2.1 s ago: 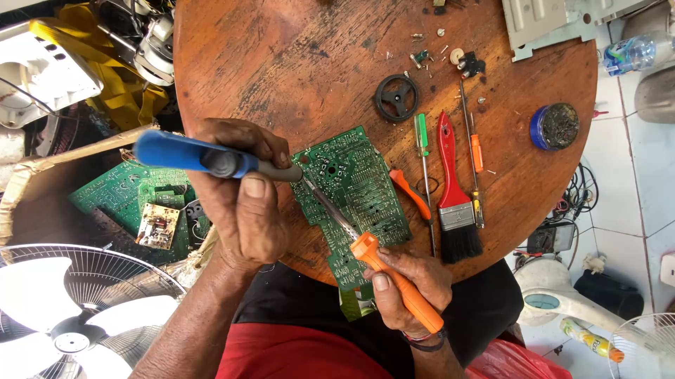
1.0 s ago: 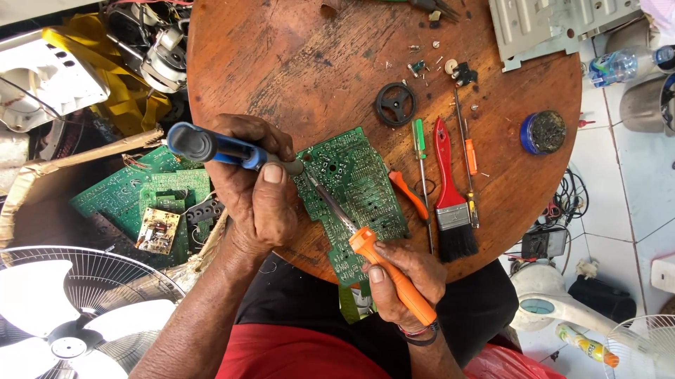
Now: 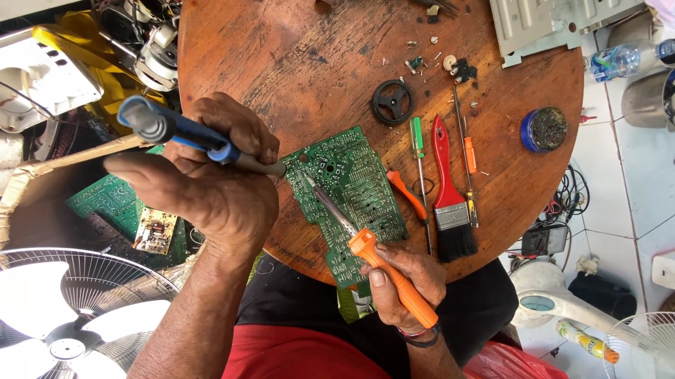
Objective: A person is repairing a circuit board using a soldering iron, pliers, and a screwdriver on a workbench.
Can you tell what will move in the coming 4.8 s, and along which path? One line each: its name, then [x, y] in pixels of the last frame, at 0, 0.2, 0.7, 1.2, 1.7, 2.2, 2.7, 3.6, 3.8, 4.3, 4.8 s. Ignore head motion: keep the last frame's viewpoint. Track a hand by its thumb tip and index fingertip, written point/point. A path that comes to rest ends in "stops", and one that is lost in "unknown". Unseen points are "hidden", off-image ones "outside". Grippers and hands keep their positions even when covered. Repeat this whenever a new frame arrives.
blue and silver desoldering pump: [216, 149] [217, 155] [234, 160] [246, 158] [248, 153] [165, 170] [360, 51] [299, 70] stops
orange-handled soldering iron: [367, 246] [367, 246] [367, 246] [365, 245] [365, 245] [384, 251] [469, 286] [488, 163] [498, 167] [509, 184] [509, 184]
green circuit board with brown component side: [349, 202] [349, 202] [349, 202] [349, 202] [349, 202] [349, 202] [349, 202] [338, 204] [338, 208] [315, 211] [299, 227]
left hand: [121, 175]/[249, 153] [148, 140]/[238, 155] [219, 173]/[225, 126] [254, 176]/[254, 131] [282, 166]/[262, 116] [80, 165]/[166, 158] [347, 78]/[346, 69] [301, 212]/[295, 147] [277, 191]/[269, 152] [251, 195]/[240, 173] [204, 277]/[219, 229]
right hand: [376, 271]/[379, 251] [377, 270]/[381, 251] [378, 270]/[381, 251] [373, 271]/[380, 249] [373, 267]/[380, 250] [394, 279]/[399, 259] [460, 312]/[474, 302] [513, 216]/[485, 177] [517, 224]/[499, 194] [345, 306]/[360, 266] [350, 291]/[351, 266]

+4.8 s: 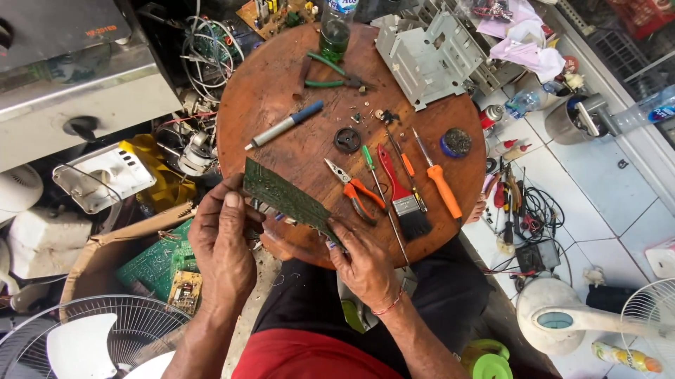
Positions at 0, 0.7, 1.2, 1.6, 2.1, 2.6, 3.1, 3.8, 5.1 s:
green circuit board with brown component side: [289, 202] [309, 244] [304, 241] [307, 244] [272, 236] [277, 219] [269, 204] [305, 194] [308, 191]
yellow-handled screwdriver: [410, 181] [410, 181] [410, 181] [410, 181] [410, 181] [410, 181] [415, 186] [475, 179] [396, 200]
left hand: [236, 197]/[242, 184] [293, 226]/[262, 185] [317, 253]/[270, 221] [311, 260]/[276, 242] [296, 245]/[239, 226] [307, 217]/[248, 202] [306, 198]/[248, 175] [312, 195]/[280, 173] [316, 200]/[283, 169]
right hand: [328, 241]/[324, 220] [342, 287]/[343, 290] [333, 274]/[323, 250] [333, 257]/[322, 236] [331, 256]/[334, 223] [433, 222]/[439, 209] [413, 203]/[425, 189] [525, 191]/[539, 189] [447, 222]/[459, 192]

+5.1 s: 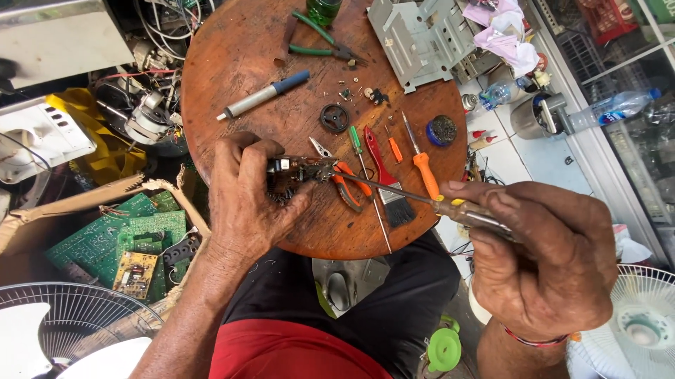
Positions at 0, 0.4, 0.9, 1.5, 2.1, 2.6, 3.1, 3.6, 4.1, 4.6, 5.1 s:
green circuit board with brown component side: [295, 174] [293, 174] [294, 172] [294, 180] [296, 179] [295, 184] [295, 180] [307, 171] [310, 181] [305, 183] [297, 188]
yellow-handled screwdriver: [435, 203] [409, 223] [422, 182] [364, 224] [410, 175] [412, 192] [397, 200] [426, 204] [559, 250] [468, 228] [397, 231]
left hand: [308, 187]/[274, 149] [309, 184]/[277, 150] [310, 180]/[276, 152] [319, 186]/[276, 158] [320, 186]/[276, 158] [320, 191]/[275, 161] [318, 189]/[275, 159] [318, 165]/[297, 147] [315, 168]/[295, 154] [291, 185]/[303, 146] [284, 196]/[299, 163]
right hand: [484, 229]/[501, 198] [444, 257]/[469, 241] [463, 194]/[478, 163] [421, 305]/[389, 262] [438, 189]/[459, 177] [469, 214]/[434, 187] [431, 238]/[426, 217] [430, 227]/[439, 210] [576, 269]/[607, 258] [458, 233]/[487, 213] [401, 230]/[416, 211]

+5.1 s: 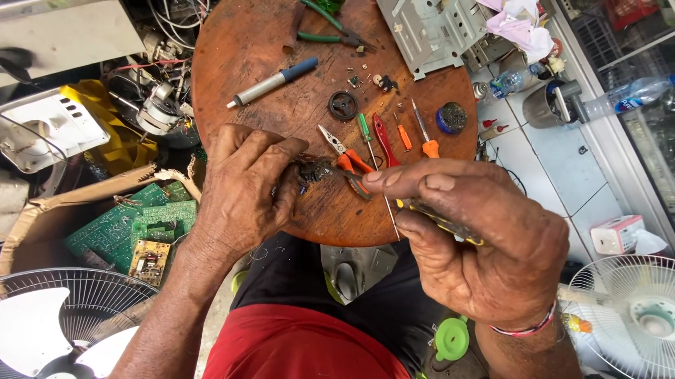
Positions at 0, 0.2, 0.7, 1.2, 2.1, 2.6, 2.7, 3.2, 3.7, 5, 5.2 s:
green circuit board with brown component side: [303, 172] [305, 172] [303, 178] [303, 178] [301, 180] [306, 180] [300, 186] [315, 194] [322, 192] hidden hidden
yellow-handled screwdriver: [401, 201] [387, 213] hidden hidden [404, 200] [377, 228] [366, 231] [330, 219] [287, 229] [256, 215] [273, 186]
orange-handled needle-nose pliers: [347, 158] [347, 158] [347, 158] [347, 158] [347, 158] [347, 158] [347, 158] [347, 158] [344, 158] [390, 212] [398, 266]
left hand: [290, 180]/[305, 147] [298, 176]/[308, 147] [322, 173]/[313, 155] [309, 188]/[318, 161] [268, 177]/[313, 153] [284, 181]/[330, 158] [310, 179]/[333, 157] [315, 185]/[325, 173] [312, 193]/[319, 175] [310, 173]/[310, 176] [304, 167]/[305, 172]
right hand: [406, 207]/[421, 185] [418, 222]/[393, 207] [361, 233]/[381, 212] [359, 254]/[396, 195] [379, 201]/[369, 178] [356, 233]/[373, 204] [342, 229]/[360, 208] [366, 278]/[388, 179] [334, 193]/[346, 159] [525, 262]/[607, 203] [523, 290]/[608, 235]

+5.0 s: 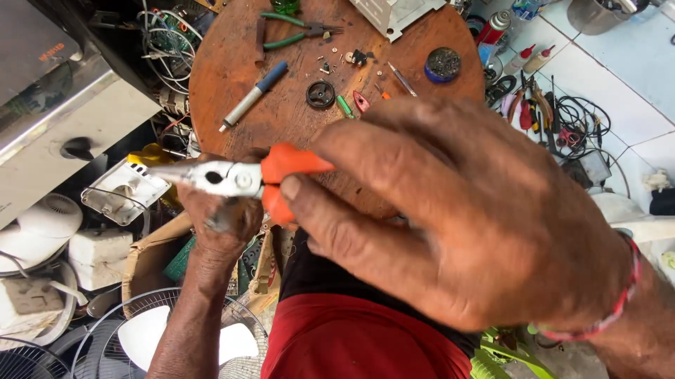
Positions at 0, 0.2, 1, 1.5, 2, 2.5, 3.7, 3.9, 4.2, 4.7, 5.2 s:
yellow-handled screwdriver: [224, 216] [237, 188] [220, 183] [209, 180] hidden hidden hidden hidden hidden [219, 135] [218, 129]
orange-handled needle-nose pliers: [272, 181] [287, 228] [251, 213] [244, 273] [304, 168] [251, 197] [261, 114] [234, 77] [202, 130] [295, 104] [231, 129]
left hand: [263, 168]/[267, 170] [259, 164]/[265, 169] [249, 156]/[252, 161] [253, 153]/[256, 163] [247, 165]/[250, 179] [247, 183]/[252, 198] [238, 173]/[239, 206] [243, 168]/[236, 205] [250, 170]/[241, 130] [260, 163]/[266, 160] [257, 166]/[248, 186]
right hand: [440, 196]/[500, 102] [441, 225]/[500, 139] [392, 215]/[431, 134] [388, 186]/[420, 99] [394, 251]/[419, 196] [329, 223]/[316, 168] [379, 267]/[376, 194] [343, 219]/[344, 135] [396, 230]/[414, 132] [377, 194]/[416, 73] [380, 180]/[400, 86]

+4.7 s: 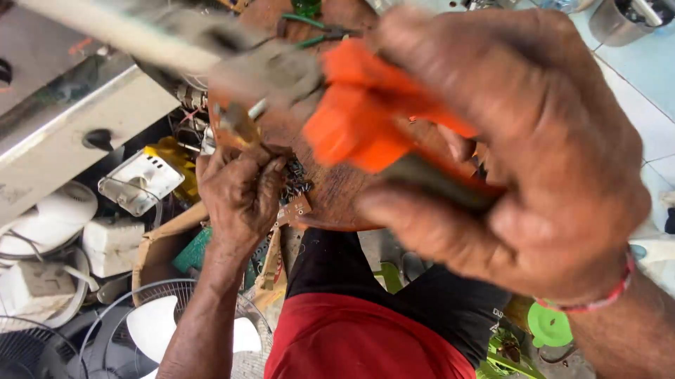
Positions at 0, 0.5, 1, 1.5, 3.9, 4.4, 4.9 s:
green circuit board with brown component side: [294, 187] [295, 191] [288, 198] [290, 186] [288, 207] [281, 198] [275, 189]
yellow-handled screwdriver: [243, 128] [242, 122] [242, 117] [264, 135] hidden hidden [190, 135]
orange-handled needle-nose pliers: [332, 100] [269, 121] [281, 155] [440, 35] hidden hidden hidden
left hand: [281, 158]/[286, 155] [278, 160]/[267, 180] [278, 160]/[276, 168] [280, 166]/[279, 169] [270, 171]/[268, 184] [274, 178]/[270, 171] [251, 168]/[254, 171]
right hand: [404, 191]/[452, 75] [407, 178]/[434, 88] [387, 159]/[393, 100] [329, 204]/[297, 110] unknown

